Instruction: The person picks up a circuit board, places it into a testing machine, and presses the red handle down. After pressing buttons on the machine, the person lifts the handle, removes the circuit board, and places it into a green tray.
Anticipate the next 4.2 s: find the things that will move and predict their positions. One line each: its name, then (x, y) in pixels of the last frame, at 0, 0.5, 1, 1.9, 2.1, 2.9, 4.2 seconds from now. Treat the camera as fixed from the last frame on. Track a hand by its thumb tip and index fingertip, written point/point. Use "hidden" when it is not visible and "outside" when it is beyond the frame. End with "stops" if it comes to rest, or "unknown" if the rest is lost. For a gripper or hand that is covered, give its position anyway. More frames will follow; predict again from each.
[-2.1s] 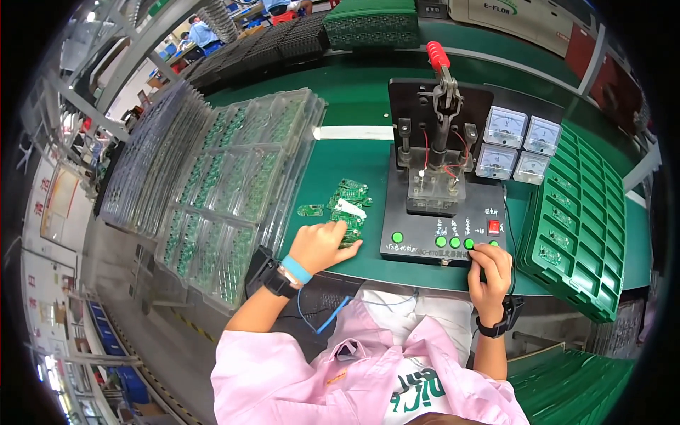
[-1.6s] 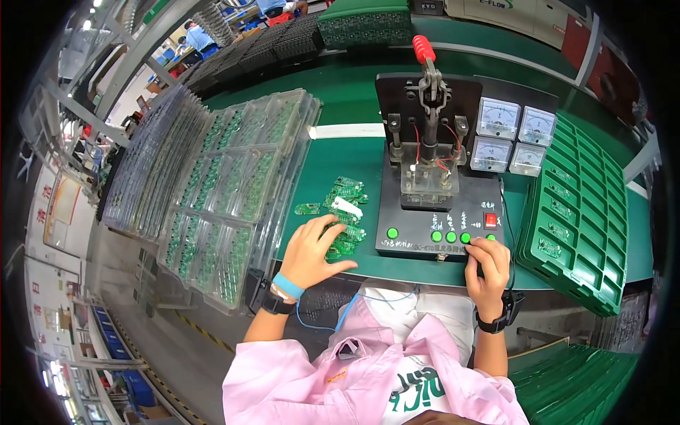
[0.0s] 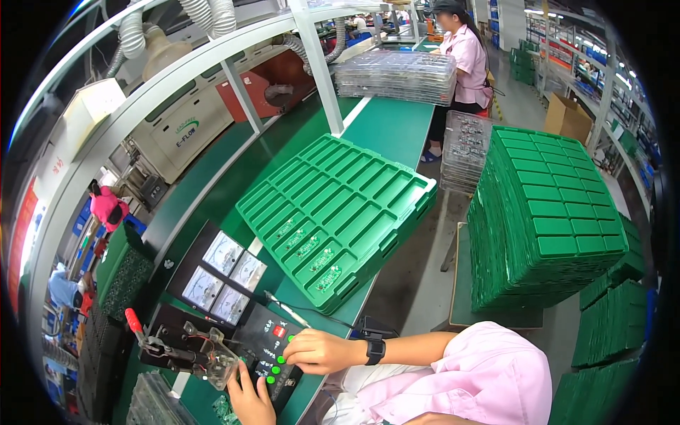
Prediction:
red clamp handle: (134, 321) (134, 321) (134, 321) (134, 321) (134, 321) (147, 348) (133, 321)
left hand: (256, 379)/(244, 367) (284, 378)/(246, 360) outside unknown
right hand: (299, 363)/(290, 363) (301, 363)/(293, 362) (327, 350)/(316, 350) (341, 355)/(332, 355) (261, 367)/(231, 345) (163, 372)/(136, 341) (303, 388)/(285, 374)

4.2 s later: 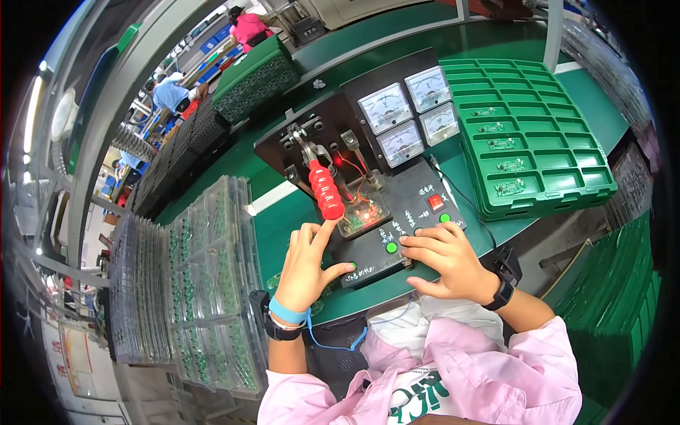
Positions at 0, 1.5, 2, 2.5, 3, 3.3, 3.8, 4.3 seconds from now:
small green circuit board: (364, 217) (527, 172) (562, 182) stops
small green circuit board: hidden (318, 243) (371, 209) (369, 212) (364, 217) (364, 217) (364, 217) hidden
left hand: (349, 271)/(337, 213) (318, 251)/(316, 235) (365, 233)/(362, 214) (398, 258)/(366, 214) (393, 285)/(374, 250) (399, 279)/(381, 255) (390, 279)/(371, 262) (397, 279)/(378, 259)
right hand: (410, 276)/(406, 251) (537, 184)/(540, 176) (566, 192)/(570, 185) (399, 198)/(394, 150) (389, 274)/(363, 221) (425, 274)/(417, 249) (410, 270)/(398, 245) (353, 250)/(328, 219)

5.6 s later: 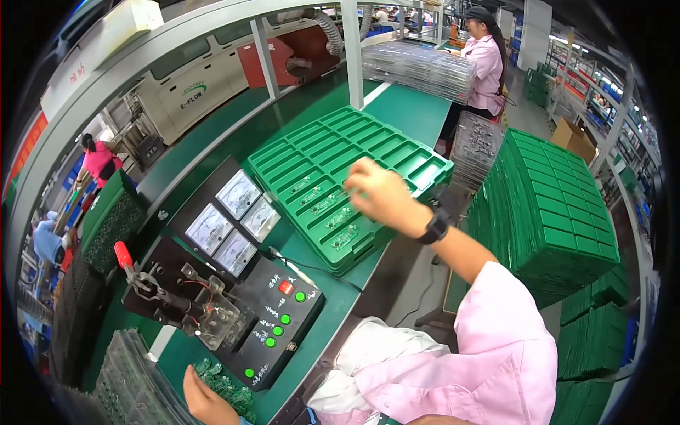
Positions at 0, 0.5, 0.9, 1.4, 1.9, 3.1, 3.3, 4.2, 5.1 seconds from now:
red clamp handle: (123, 255) (123, 255) (123, 255) (129, 237) hidden (217, 307) (199, 314) (125, 252) (125, 252)
small green circuit board: (348, 192) (385, 188) stops
small green circuit board: (194, 367) (237, 317) (237, 321) (243, 310) (249, 299) hidden hidden (243, 320) (332, 225)
small green circuit board: hidden hidden hidden hidden hidden hidden hidden (236, 411) (230, 396)
left hand: (199, 375)/(192, 366) (254, 333)/(239, 320) (268, 339)/(241, 321) (304, 333)/(248, 309) (325, 331)/(275, 318) (288, 369)/(264, 360) (288, 366)/(264, 360) outside/(237, 420) (231, 401)/(217, 388)
right hand: (354, 199)/(351, 194) (378, 189)/(376, 181) (190, 297)/(172, 259) (135, 256)/(126, 237) unknown

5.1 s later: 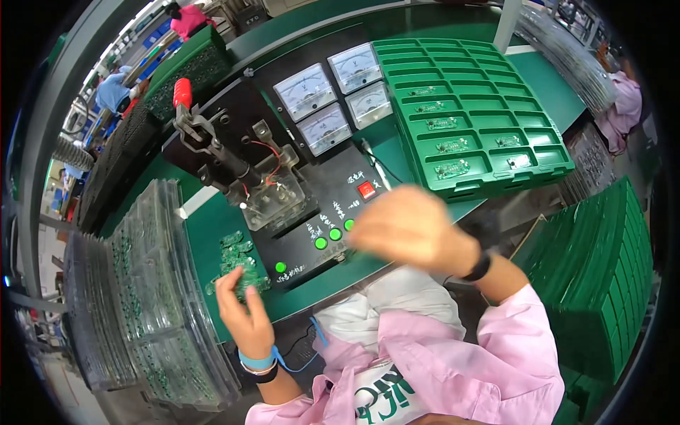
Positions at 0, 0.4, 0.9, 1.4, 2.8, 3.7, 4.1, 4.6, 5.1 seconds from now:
small green circuit board: (444, 148) (489, 133) (498, 125) stops
small green circuit board: (246, 285) (302, 223) (293, 212) stops
left hand: (245, 289)/(237, 271) (292, 243)/(297, 218) (319, 246)/(294, 205) (279, 188)/(223, 143) (277, 256)/(259, 226) (288, 270)/(256, 219) (292, 273)/(267, 213) (244, 257)/(224, 236) (240, 251)/(234, 246)
right hand: (377, 242)/(358, 238) (496, 129)/(492, 115) (496, 132)/(499, 125) (500, 142)/(501, 135) (511, 145)/(511, 139) (351, 274)/(333, 248) (348, 264)/(336, 247) (203, 149)/(180, 97) (309, 238)/(305, 231)

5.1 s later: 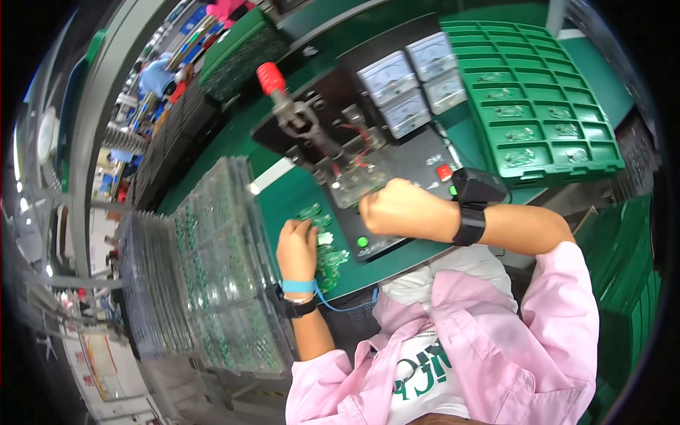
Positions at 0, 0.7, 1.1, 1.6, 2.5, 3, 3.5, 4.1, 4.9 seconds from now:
red clamp handle: (271, 79) (271, 79) (256, 147) (321, 189) (241, 94) (266, 82) stops
small green circuit board: (369, 193) (542, 92) stops
small green circuit board: (308, 224) (367, 194) (366, 195) (366, 195) (371, 194) (374, 193) (361, 194) (606, 138) (599, 153)
small green circuit board: hidden hidden hidden hidden hidden hidden (293, 210) (365, 187) (364, 196)
left hand: (311, 228)/(306, 223) (386, 212)/(376, 189) (401, 254)/(386, 228) (352, 239)/(328, 203) (353, 234)/(333, 212) (307, 222)/(305, 212) (291, 216)/(289, 204) (367, 211)/(364, 191) (294, 119)/(248, 92)
right hand: (383, 217)/(381, 211) (493, 102)/(490, 83) (311, 230)/(254, 149) (420, 239)/(406, 229) (295, 206)/(249, 168) (382, 218)/(385, 215) (360, 217)/(364, 210) (601, 147)/(603, 137) (556, 163)/(555, 141)

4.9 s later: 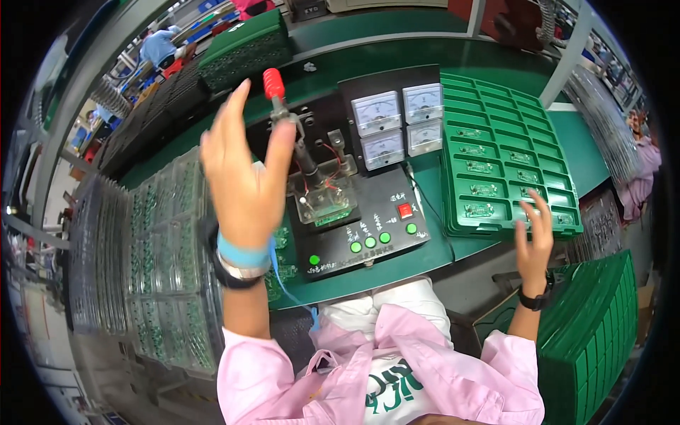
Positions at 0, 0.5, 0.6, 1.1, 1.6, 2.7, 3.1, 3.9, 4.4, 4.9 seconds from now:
red clamp handle: (273, 84) (288, 170) (276, 100) (256, 52) (256, 49) (268, 86) stops
small green circuit board: (333, 217) (333, 217) (333, 217) (329, 221) (333, 219) (335, 216) (335, 216) (334, 217) (423, 199) (556, 199)
small green circuit board: hidden hidden hidden hidden hidden hidden hidden (278, 234) (265, 218) (328, 217)
left hand: (288, 127)/(255, 87) (314, 166)/(308, 142) (293, 98)/(298, 99) (263, 31)/(286, 60) (264, 30)/(286, 58) (305, 264)/(292, 229) (311, 265)/(309, 216) (278, 237)/(279, 226) (259, 224)/(262, 216) (319, 231)/(323, 216)
right hand: (519, 222)/(522, 203) (397, 262)/(387, 249) (373, 267)/(364, 248) (329, 257)/(333, 212) (333, 252)/(336, 214) (367, 270)/(368, 245) (368, 266)/(366, 241) (351, 229)/(340, 217) (440, 206)/(440, 198) (556, 208)/(556, 202)

